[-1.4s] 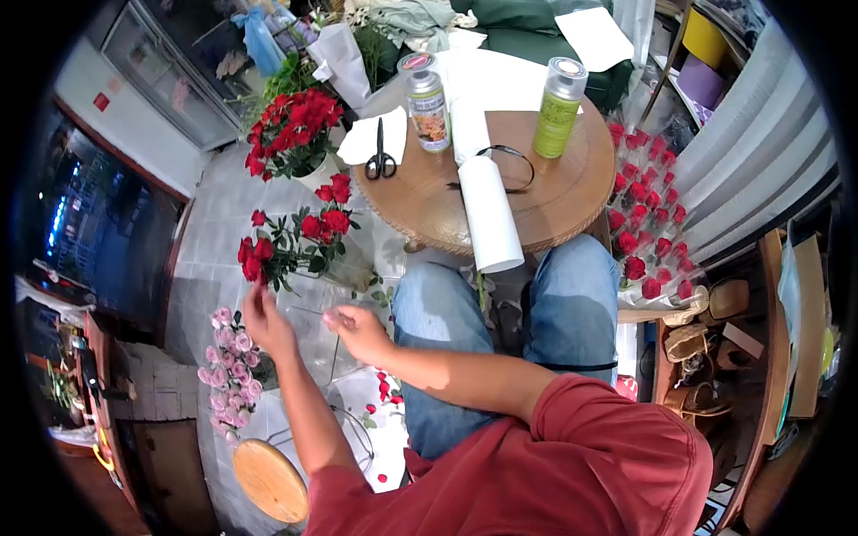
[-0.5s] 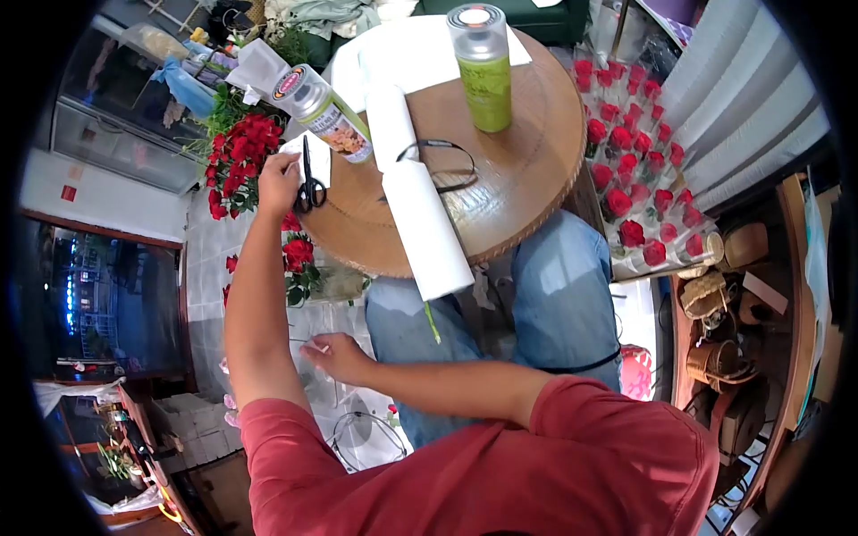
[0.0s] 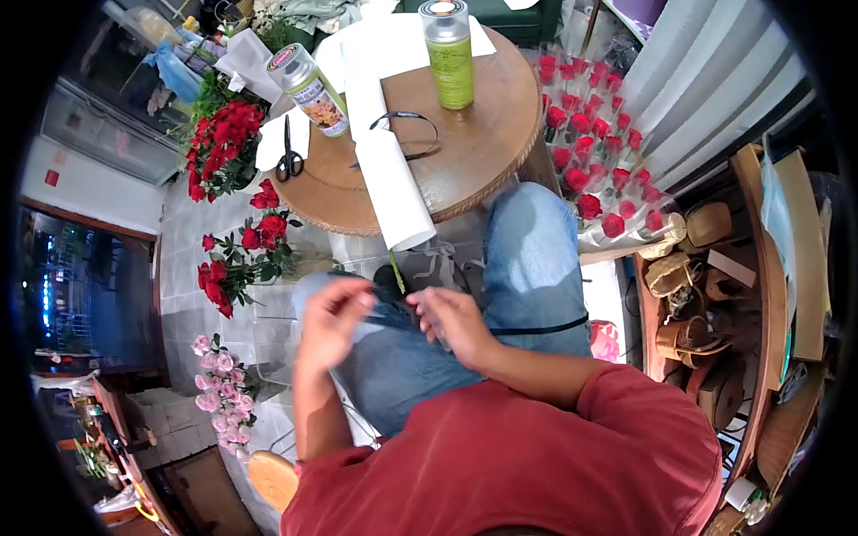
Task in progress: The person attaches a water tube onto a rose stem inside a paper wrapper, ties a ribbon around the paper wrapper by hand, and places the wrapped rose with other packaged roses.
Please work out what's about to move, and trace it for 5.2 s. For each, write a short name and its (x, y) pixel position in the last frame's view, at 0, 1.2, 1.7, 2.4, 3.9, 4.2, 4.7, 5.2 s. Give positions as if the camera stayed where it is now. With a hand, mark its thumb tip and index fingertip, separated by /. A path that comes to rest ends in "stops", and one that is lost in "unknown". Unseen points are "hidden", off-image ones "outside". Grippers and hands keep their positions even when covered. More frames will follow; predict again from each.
red rose in white paper wrapper: (381, 151) (395, 117) (400, 139) (400, 143) (392, 160) (379, 165) (384, 165) (386, 161)
clear plastic water tube: (434, 324) (416, 278) (421, 281) (416, 272) (420, 281) (418, 282) (430, 284) (433, 278)
left hand: (368, 299)/(367, 289) (412, 280)/(415, 269) (423, 274)/(424, 266) (417, 268)/(421, 262) (425, 303)/(420, 287) (429, 308)/(416, 291) (444, 300)/(425, 288) (446, 305)/(425, 288)
right hand: (427, 292)/(408, 300) (407, 243)/(394, 243) (414, 247)/(400, 252) (413, 250)/(400, 256) (420, 234)/(409, 246) (421, 245)/(416, 258) (417, 239)/(414, 246) (423, 234)/(419, 243)

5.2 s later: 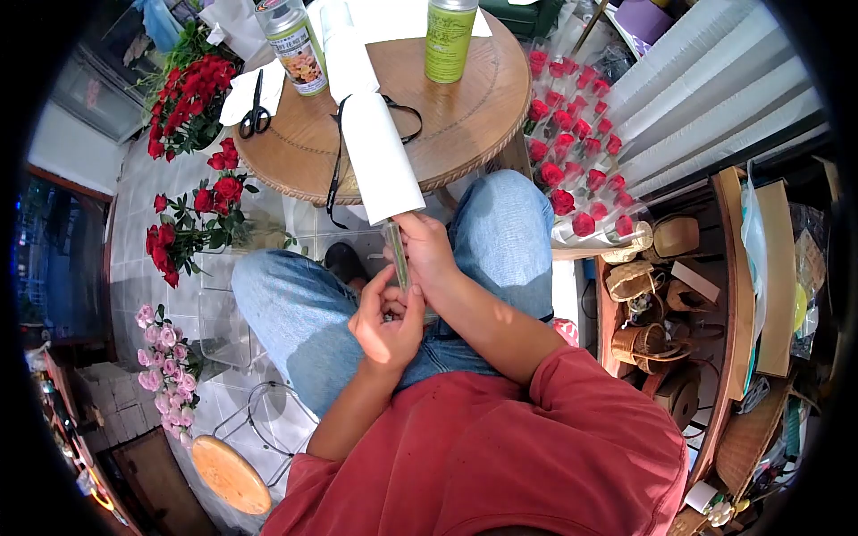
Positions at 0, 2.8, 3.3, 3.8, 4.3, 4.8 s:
red rose in white paper wrapper: (369, 117) hidden (411, 95) (389, 96) (393, 113) (393, 129)
clear plastic water tube: (398, 256) hidden (387, 252) (383, 242) (373, 237) hidden

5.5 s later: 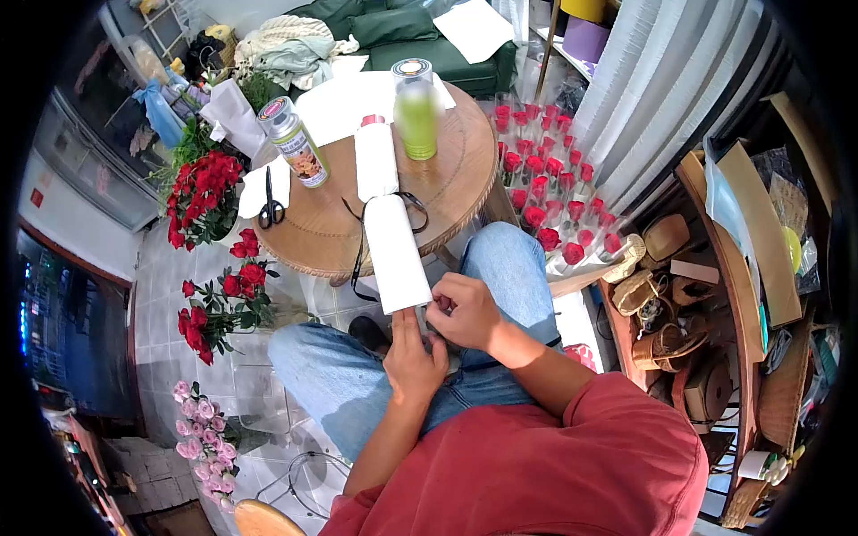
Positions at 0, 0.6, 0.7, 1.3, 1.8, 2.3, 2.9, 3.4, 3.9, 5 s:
black ribbon: (382, 196) (382, 196) (382, 196) (377, 194) (377, 191) (384, 187) (381, 187) (383, 180) (382, 152) (376, 129)
green spray can with clear cap: (416, 113) (416, 113) (416, 113) (440, 101) stops
left hand: (429, 334)/(405, 303) (432, 347)/(416, 320) (418, 352)/(409, 327) (348, 240)/(342, 238) (337, 200)/(335, 207) (341, 204)/(341, 208) (348, 197)/(341, 213) (330, 189)/(324, 206) (318, 177)/(323, 194) (351, 179)/(347, 181)
right hand: (433, 302)/(438, 301) (460, 243)/(463, 238) (459, 183)/(474, 175) (434, 124)/(466, 98) (422, 192)/(418, 184) (437, 177)/(441, 173) (437, 142)/(443, 155) (435, 148)/(439, 165) (443, 148)/(450, 168) (417, 160)/(412, 160)

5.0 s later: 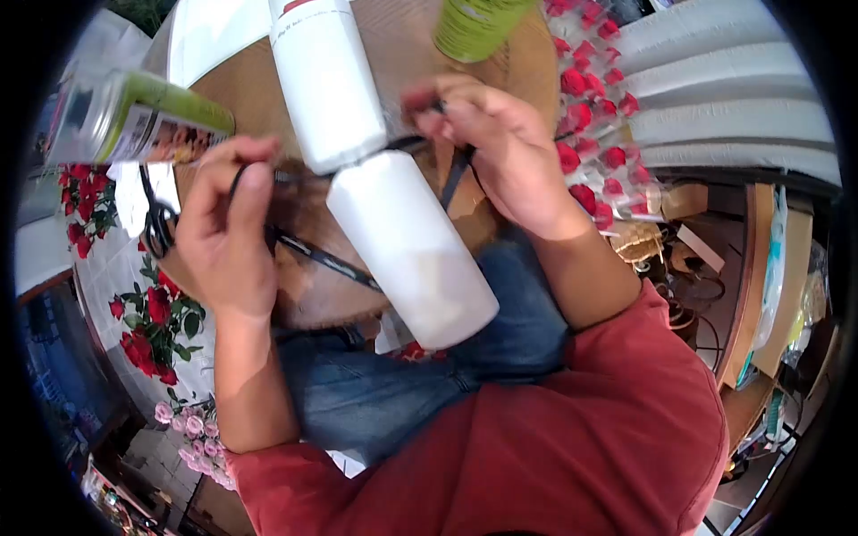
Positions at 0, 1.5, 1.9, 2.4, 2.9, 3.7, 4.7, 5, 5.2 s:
red rose in white paper wrapper: (373, 174) (379, 162) (381, 160) (353, 170) (345, 174) (375, 148) (381, 143) (373, 161) (375, 164)
black ribbon: (359, 158) (495, 530) stops
left hand: (274, 164)/(268, 163) (420, 348)/(395, 350) (389, 346)/(371, 341) (372, 342)/(366, 348) (392, 353)/(381, 335) (413, 343)/(373, 310) (420, 345)/(386, 304) (413, 376)/(391, 342) (354, 406)/(351, 402)
right hand: (430, 112)/(412, 99) (432, 313)/(447, 273) (404, 330)/(426, 281) (385, 337)/(404, 288) (397, 331)/(421, 281) (408, 322)/(424, 268) (414, 319)/(429, 260) (416, 332)/(434, 268) (464, 371)/(492, 268)

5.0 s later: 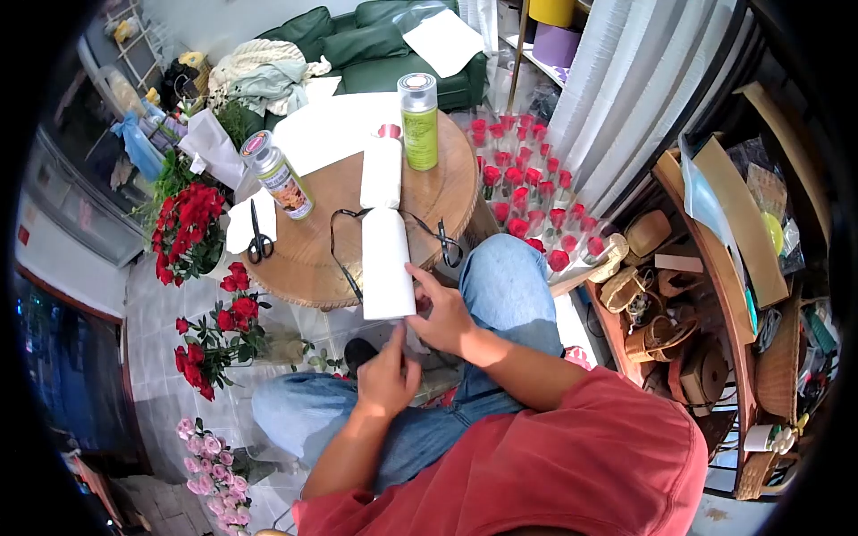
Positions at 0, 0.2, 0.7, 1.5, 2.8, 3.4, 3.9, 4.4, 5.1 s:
black ribbon: (379, 209) (379, 209) (378, 172) (381, 113) (382, 189) (384, 203) (365, 154) (367, 187) (348, 185)
left hand: (407, 359)/(390, 321) (355, 328)/(353, 312) (348, 216)/(343, 215) (324, 184)/(322, 201) (369, 234)/(360, 233) (367, 240)/(350, 240) (354, 231)/(356, 214) (306, 262)/(308, 244) (295, 172)/(292, 154)
right hand: (405, 313)/(411, 263) (427, 312)/(434, 247) (427, 207)/(431, 201) (425, 168)/(433, 179) (416, 218)/(421, 205) (416, 220)/(423, 210) (417, 199)/(401, 188) (451, 207)/(454, 202) (367, 123)/(333, 128)

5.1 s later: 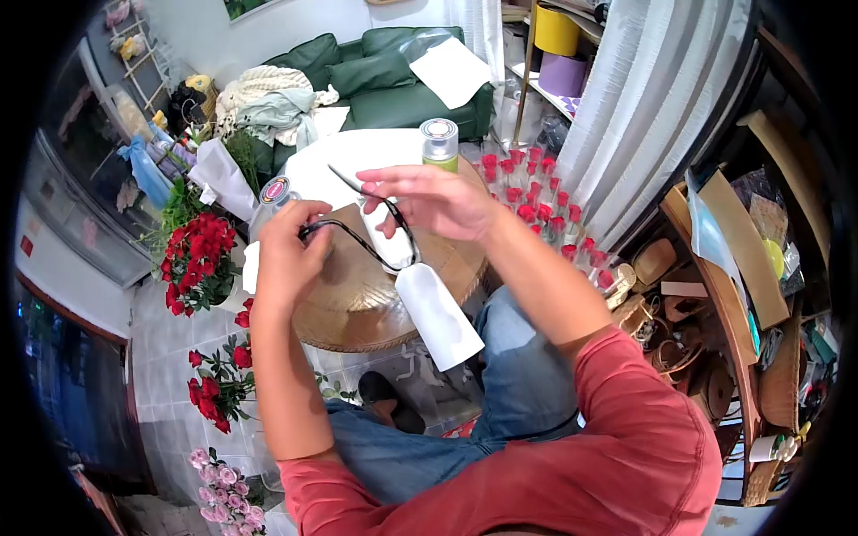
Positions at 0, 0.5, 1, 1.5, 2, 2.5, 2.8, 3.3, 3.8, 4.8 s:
red rose in white paper wrapper: (416, 275) (416, 275) (416, 275) (416, 275) (416, 275) (416, 275) (416, 275) (416, 275) (402, 280) (384, 294)
black ribbon: (395, 261) (358, 230) (372, 236) (371, 242) (395, 265) (395, 268) (394, 271) (389, 275) (393, 271) (375, 272)
left hand: (323, 226)/(319, 207) (338, 223)/(325, 198) (382, 246)/(384, 233) (366, 238)/(365, 219) (310, 280)/(311, 273) (308, 300)/(304, 300) (373, 289)/(366, 276) (363, 282)/(359, 293) (364, 285)/(363, 299) (367, 277)/(368, 268)
right hand: (401, 184)/(362, 184) (357, 229)/(350, 239) (371, 225)/(363, 223) (372, 236)/(366, 235) (451, 186)/(454, 218) (470, 211)/(472, 221) (422, 263)/(418, 242) (418, 263)/(421, 262) (418, 257)/(429, 263) (381, 267)/(374, 262)

